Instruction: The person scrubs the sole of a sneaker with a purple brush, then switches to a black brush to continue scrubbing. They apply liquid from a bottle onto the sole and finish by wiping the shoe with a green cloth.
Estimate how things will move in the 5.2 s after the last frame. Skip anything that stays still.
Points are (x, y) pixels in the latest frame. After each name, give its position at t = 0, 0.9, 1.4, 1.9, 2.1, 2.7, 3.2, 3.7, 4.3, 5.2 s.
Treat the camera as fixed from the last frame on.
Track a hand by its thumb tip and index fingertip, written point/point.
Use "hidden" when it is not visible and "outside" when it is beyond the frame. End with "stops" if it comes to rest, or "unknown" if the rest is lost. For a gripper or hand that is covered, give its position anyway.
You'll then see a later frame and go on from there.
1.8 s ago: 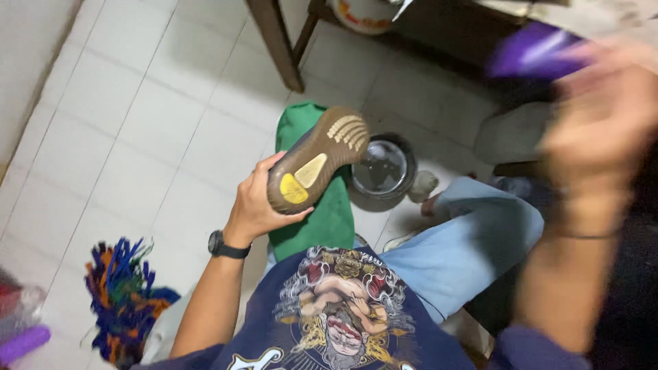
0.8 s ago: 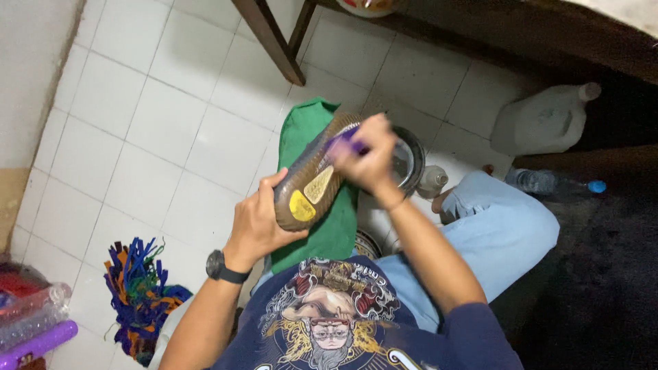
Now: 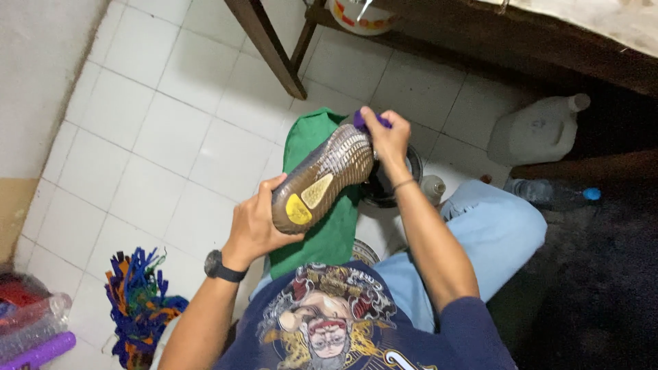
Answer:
sneaker with brown ribbed sole: (323, 180) (311, 174) (314, 175) (313, 172) (312, 180) (305, 178) (299, 174) (302, 185) (294, 181) (296, 172)
purple scrub brush: (370, 120) (363, 159) (345, 167) (315, 182) (351, 150) (340, 159) (298, 196) (325, 161) (341, 166) (353, 164)
left hand: (309, 236)/(282, 182) (307, 225)/(274, 174) (311, 225)/(285, 169) (315, 226)/(289, 167) (315, 225)/(286, 170) (303, 226)/(278, 172) (298, 232)/(275, 173) (302, 232)/(276, 178) (291, 228)/(268, 168) (285, 222)/(271, 160)
right hand: (356, 115)/(367, 132) (352, 159)/(365, 170) (337, 168)/(355, 171) (309, 185)/(332, 185) (336, 151)/(351, 163) (322, 162)/(338, 169) (290, 193)/(315, 196) (308, 159)/(327, 171) (327, 167)/(344, 174) (338, 171)/(358, 179)

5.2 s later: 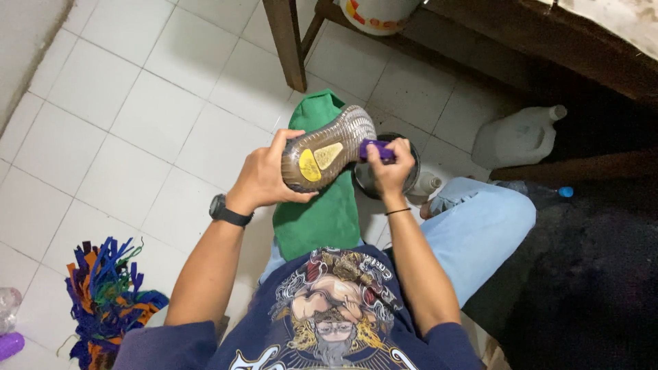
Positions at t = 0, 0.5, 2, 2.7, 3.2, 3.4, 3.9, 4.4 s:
sneaker with brown ribbed sole: (329, 150) (339, 152) (337, 167) (327, 168) (329, 158) (331, 158) (333, 154) (339, 158)
purple scrub brush: (376, 150) (335, 189) (381, 124) (351, 143) (373, 149) (383, 153) (366, 165) (349, 180)
left hand: (313, 199)/(305, 136) (323, 204)/(316, 140) (318, 218)/(304, 158) (311, 216)/(293, 156) (309, 214)/(288, 155) (315, 212)/(292, 152) (322, 209)/(300, 149) (336, 201)/(321, 144)
right hand: (363, 155)/(379, 165) (329, 191)/(355, 191) (374, 115)/(380, 133) (362, 121)/(373, 133) (370, 145)/(380, 157) (381, 148)/(385, 163) (368, 158)/(377, 168) (341, 182)/(364, 184)

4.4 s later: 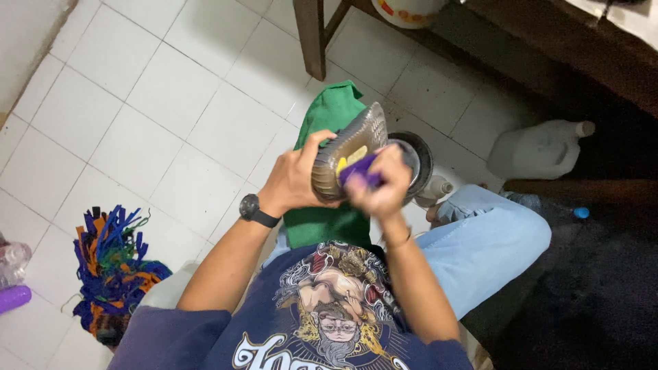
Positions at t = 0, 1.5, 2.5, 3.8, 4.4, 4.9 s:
sneaker with brown ribbed sole: (350, 150) (341, 151) (352, 145) (452, 133) (364, 134) (353, 142)
purple scrub brush: (359, 173) (384, 156) (434, 136) outside outside hidden
small black brush: hidden hidden hidden outside (540, 89) (379, 157)
left hand: (343, 194)/(333, 134) (323, 196)/(323, 130) (333, 193)/(328, 123) (405, 195)/(400, 103) (343, 185)/(326, 112) (339, 193)/(338, 123)
right hand: (350, 176)/(373, 179) (367, 155)/(383, 165) (429, 125)/(441, 139) outside outside (370, 141)/(380, 157)

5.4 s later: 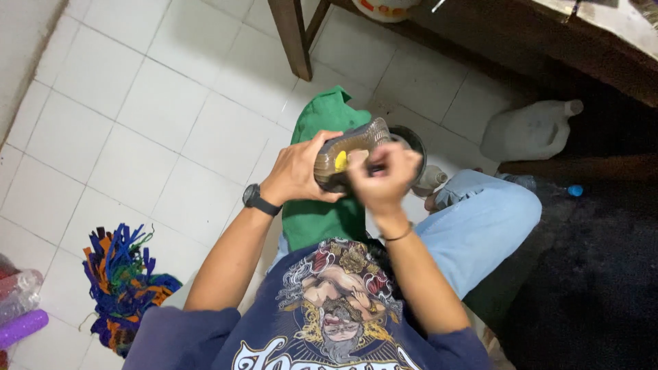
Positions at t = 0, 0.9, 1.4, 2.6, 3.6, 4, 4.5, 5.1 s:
sneaker with brown ribbed sole: (350, 152) (351, 158) (359, 148) (352, 153) (350, 164) (350, 160) (364, 160) (352, 158)
small black brush: (372, 169) (380, 151) (356, 170) (379, 155) (380, 144) (373, 155) (385, 136) (375, 162)
left hand: (341, 199)/(342, 134) (342, 203)/(339, 141) (349, 199)/(340, 135) (344, 197)/(336, 137) (340, 198)/(344, 142) (342, 191)/(351, 137) (351, 189)/(359, 135) (348, 187)/(355, 136)
right hand: (366, 145)/(378, 156) (370, 136)/(385, 144) (362, 148)/(374, 156) (375, 145)/(384, 153) (372, 136)/(381, 143) (371, 134)/(380, 140) (377, 126)/(387, 132) (370, 135)/(376, 142)

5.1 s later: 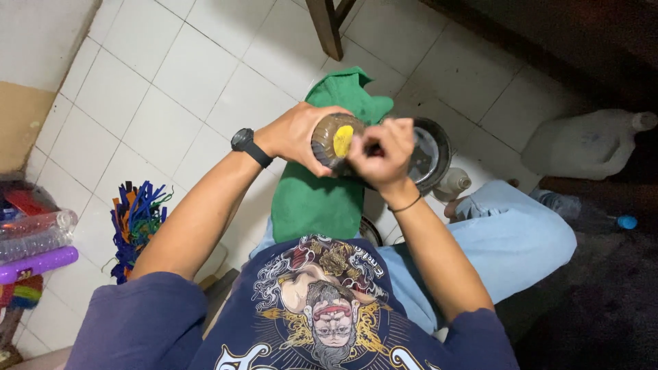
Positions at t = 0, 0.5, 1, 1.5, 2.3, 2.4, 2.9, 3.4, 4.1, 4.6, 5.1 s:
small black brush: (370, 151) (375, 139) (373, 123) (373, 120) (350, 144) (372, 116) (372, 119) (374, 124) (373, 129) (373, 132) (365, 139)
right hand: (368, 120)/(375, 129) (368, 119)/(379, 125) (367, 111)/(378, 119) (368, 105)/(377, 115) (361, 107)/(370, 120) (369, 101)/(378, 111) (368, 103)/(377, 112) (372, 107)/(380, 117) (369, 113)/(376, 121) (367, 115)/(374, 124) (359, 123)/(369, 130)

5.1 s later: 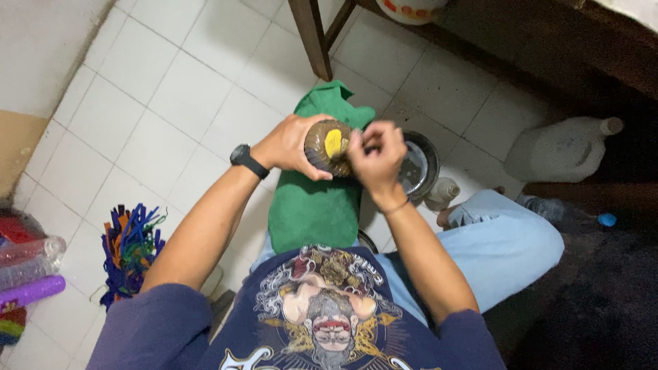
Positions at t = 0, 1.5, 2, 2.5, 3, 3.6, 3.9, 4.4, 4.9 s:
sneaker with brown ribbed sole: (335, 149) (334, 158) (332, 156) (332, 160) (331, 158) (330, 162) (333, 160) stops
small black brush: (359, 151) (338, 198) (362, 172) (356, 169) (354, 167) (364, 162) (377, 167) (376, 175) (377, 178)
left hand: (328, 182)/(337, 130) (321, 206)/(301, 147) (319, 208)/(302, 146) (323, 206)/(309, 146) (322, 205)/(307, 145) (322, 204)/(307, 145) (321, 204)/(307, 144) (319, 202)/(305, 142) (317, 200)/(303, 141)
right hand: (353, 137)/(362, 143) (346, 171)/(353, 180) (353, 158)/(363, 166) (351, 154)/(361, 162) (347, 154)/(358, 161) (358, 147)/(366, 152) (365, 154)/(372, 158) (373, 161)/(378, 168) (375, 164)/(379, 173)

